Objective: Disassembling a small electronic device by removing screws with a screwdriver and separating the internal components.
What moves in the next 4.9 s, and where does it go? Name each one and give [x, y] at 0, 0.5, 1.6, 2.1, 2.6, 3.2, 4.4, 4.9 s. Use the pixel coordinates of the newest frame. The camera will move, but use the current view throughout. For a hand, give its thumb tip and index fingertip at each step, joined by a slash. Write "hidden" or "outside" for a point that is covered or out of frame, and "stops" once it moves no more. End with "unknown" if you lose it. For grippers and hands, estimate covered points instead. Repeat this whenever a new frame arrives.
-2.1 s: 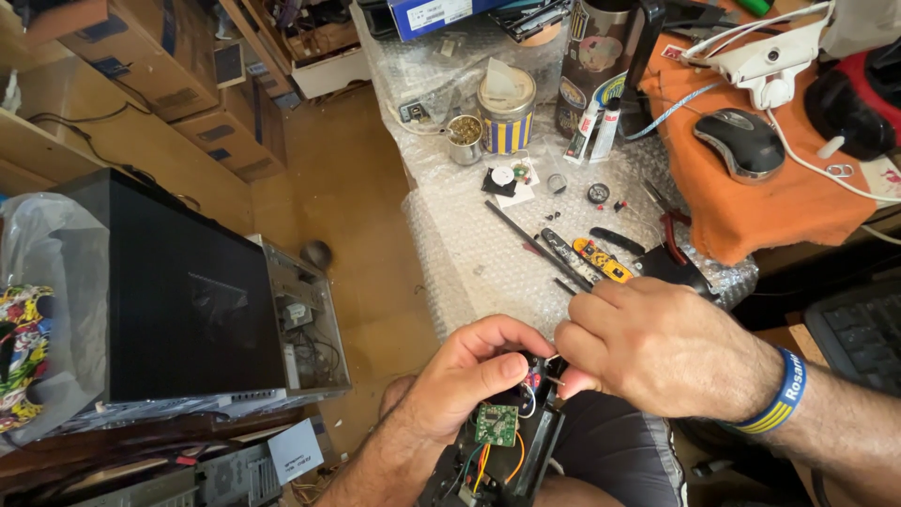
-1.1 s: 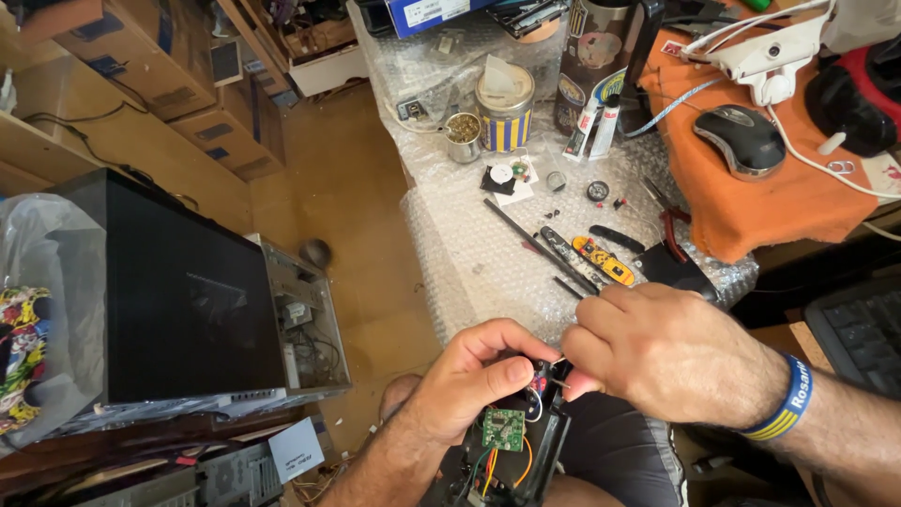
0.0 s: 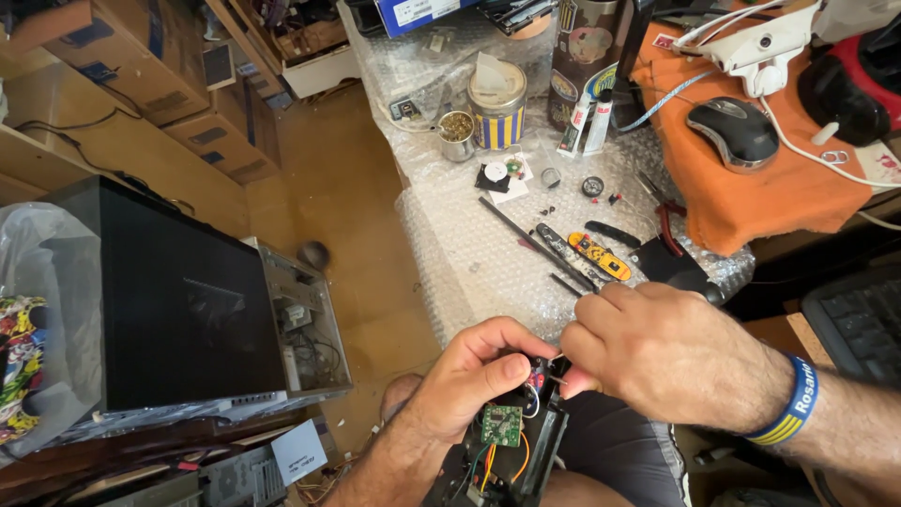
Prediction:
black toy car chassis with circuit board: [511, 441] [513, 444] [513, 445] [514, 443] [504, 443] [515, 357] [534, 364] [546, 333]
green and black screwdriver: [563, 356] [564, 362] [566, 363] [565, 363] [574, 360] [606, 372] [584, 381] [579, 357]
left hand: [524, 365]/[545, 354] [529, 371]/[548, 360] [527, 370]/[547, 360] [529, 369]/[548, 361] [513, 379]/[551, 337] [548, 381]/[506, 303] [572, 403]/[521, 348] [560, 364]/[547, 315]
right hand: [551, 388]/[602, 351] [557, 395]/[601, 357] [555, 395]/[603, 359] [558, 396]/[601, 360] [574, 410]/[581, 342] [576, 430]/[560, 339] [540, 404]/[564, 363] [593, 357]/[558, 305]

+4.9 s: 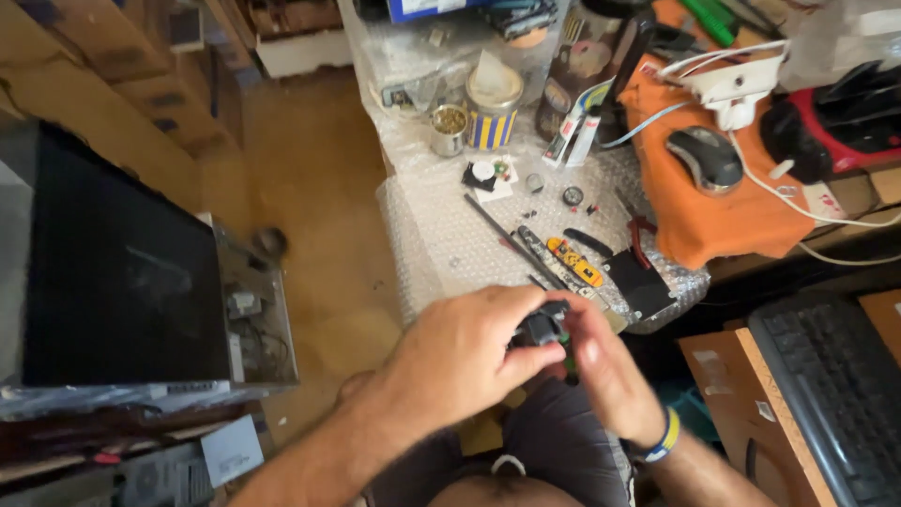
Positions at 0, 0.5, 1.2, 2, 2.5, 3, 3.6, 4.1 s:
black toy car chassis with circuit board: [541, 327] [416, 304] stops
green and black screwdriver: [567, 352] [523, 308] [511, 311] stops
left hand: [556, 356]/[546, 308] [475, 303]/[471, 299] [471, 306]/[470, 306] [477, 306]/[472, 307] [475, 301]/[469, 307] stops
right hand: [585, 352]/[548, 302] [528, 325]/[519, 301] [522, 323]/[512, 306] [533, 321]/[514, 308] stops

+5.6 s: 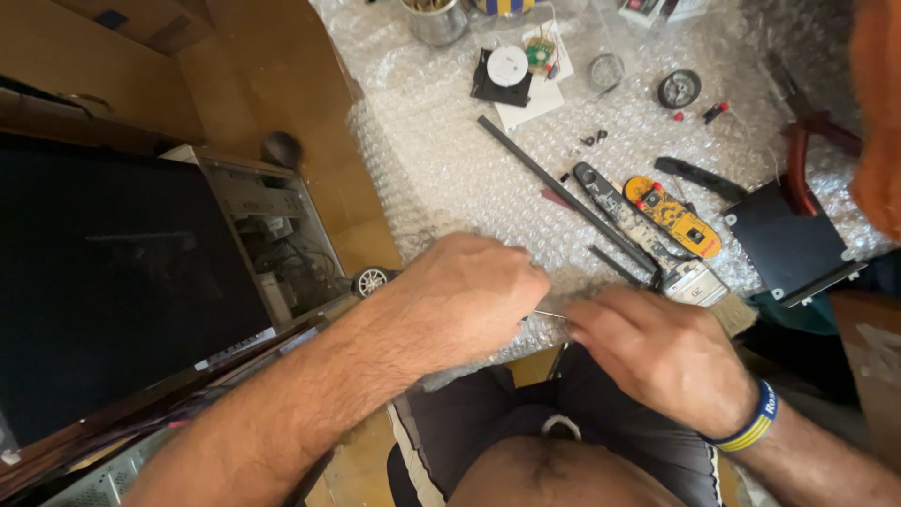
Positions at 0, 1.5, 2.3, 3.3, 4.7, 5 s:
black toy car chassis with circuit board: [427, 311] [543, 322] [533, 333] [474, 311] [508, 345] [509, 345]
green and black screwdriver: [566, 318] [654, 325] [648, 323] [624, 351] [635, 364] [644, 379]
left hand: [507, 303]/[503, 308] [598, 369]/[556, 274] [581, 370]/[530, 285] [515, 316]/[466, 258] [555, 346]/[504, 289] [555, 344]/[508, 286]
right hand: [583, 331]/[570, 311] [594, 331]/[586, 301] [575, 326]/[578, 308] [634, 375]/[635, 342] [664, 390]/[656, 350] [647, 394]/[659, 357]

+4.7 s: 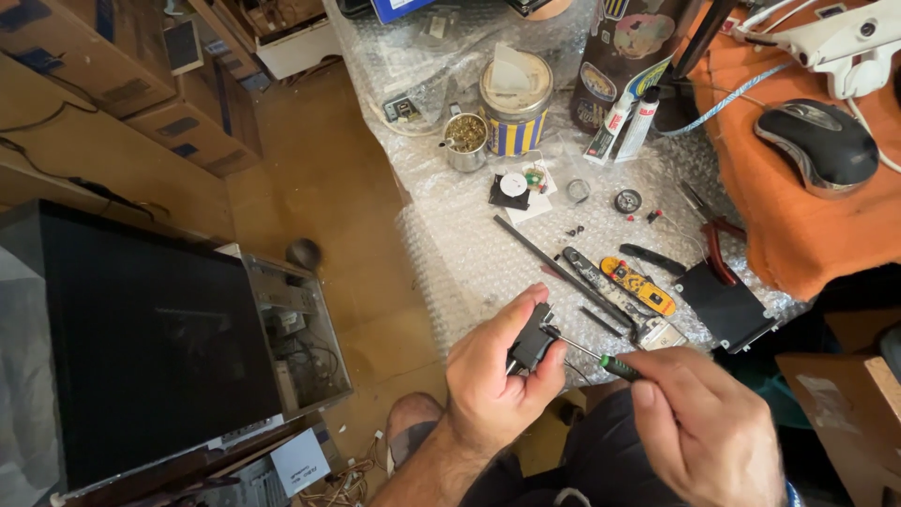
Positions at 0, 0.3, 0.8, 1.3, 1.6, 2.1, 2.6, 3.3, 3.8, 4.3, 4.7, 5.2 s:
green and black screwdriver: [617, 366] [624, 374] [620, 368] [622, 371] [622, 370] [627, 376] [632, 372] [633, 375] stops
right hand: [638, 381]/[630, 356] [627, 384]/[632, 357] [639, 377]/[631, 359] [636, 377]/[636, 362] [643, 380]/[632, 359] [628, 384]/[640, 371] [629, 383]/[639, 364] [635, 384]/[640, 378] [626, 388]/[649, 378] stops

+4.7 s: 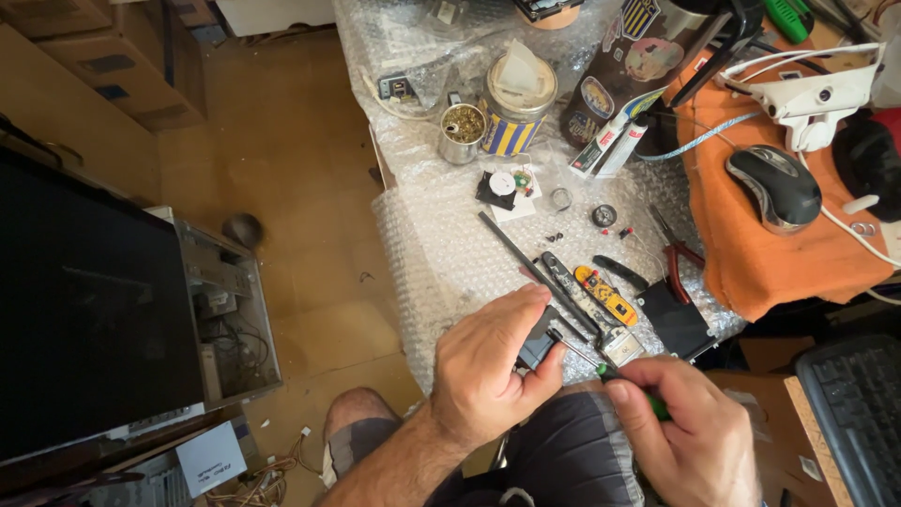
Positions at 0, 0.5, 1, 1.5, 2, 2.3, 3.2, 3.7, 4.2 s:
black toy car chassis with circuit board: [538, 342] [535, 341] [536, 341] [534, 341] [533, 328] [518, 284] [525, 268] [519, 276] [518, 275]
green and black screwdriver: [615, 377] [614, 382] [611, 378] [617, 381] [616, 367] [604, 292] [600, 254] [596, 271] [605, 270]
left hand: [561, 341]/[542, 304] [556, 340]/[538, 304] [557, 341]/[540, 304] [557, 342]/[538, 306] [553, 326]/[537, 286] [531, 309]/[515, 232] [549, 296]/[516, 212] [544, 285]/[510, 226] [543, 284]/[511, 224]
right hand: [617, 391]/[624, 382] [607, 395]/[626, 384] [618, 389]/[622, 384] [610, 392]/[626, 383] [611, 373]/[622, 369] [600, 294]/[610, 300] [607, 257]/[611, 260] [609, 273]/[610, 276] [594, 284]/[618, 256]

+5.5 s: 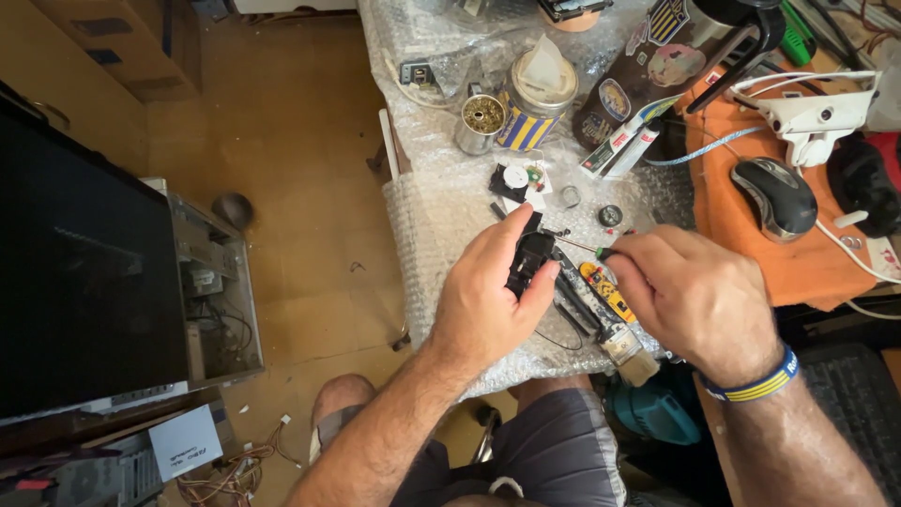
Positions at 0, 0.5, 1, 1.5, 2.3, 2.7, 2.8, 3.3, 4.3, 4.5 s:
black toy car chassis with circuit board: [529, 258] [525, 256] [522, 254] [534, 274] [554, 297] [556, 303] [556, 305] [549, 290] [531, 322] [534, 322]
green and black screwdriver: [607, 253] [602, 254] [600, 257] [604, 277] [617, 281] [621, 286] [627, 295] [600, 276] [582, 333] [585, 334]
left hand: [551, 265]/[528, 209] [547, 262]/[526, 208] [542, 261]/[523, 206] [554, 290]/[541, 230] [578, 328]/[567, 253] [577, 334]/[567, 257] [580, 331]/[565, 259] [554, 296]/[541, 235] [515, 287]/[518, 235] [520, 289]/[519, 235]
right hand: [605, 264]/[619, 246] [604, 263]/[617, 243] [599, 261]/[615, 254] [569, 294]/[570, 264] [574, 289]/[576, 287] [578, 296]/[576, 289] [579, 300]/[580, 293] [610, 294]/[587, 270] [605, 358]/[606, 332] [610, 358]/[611, 336]

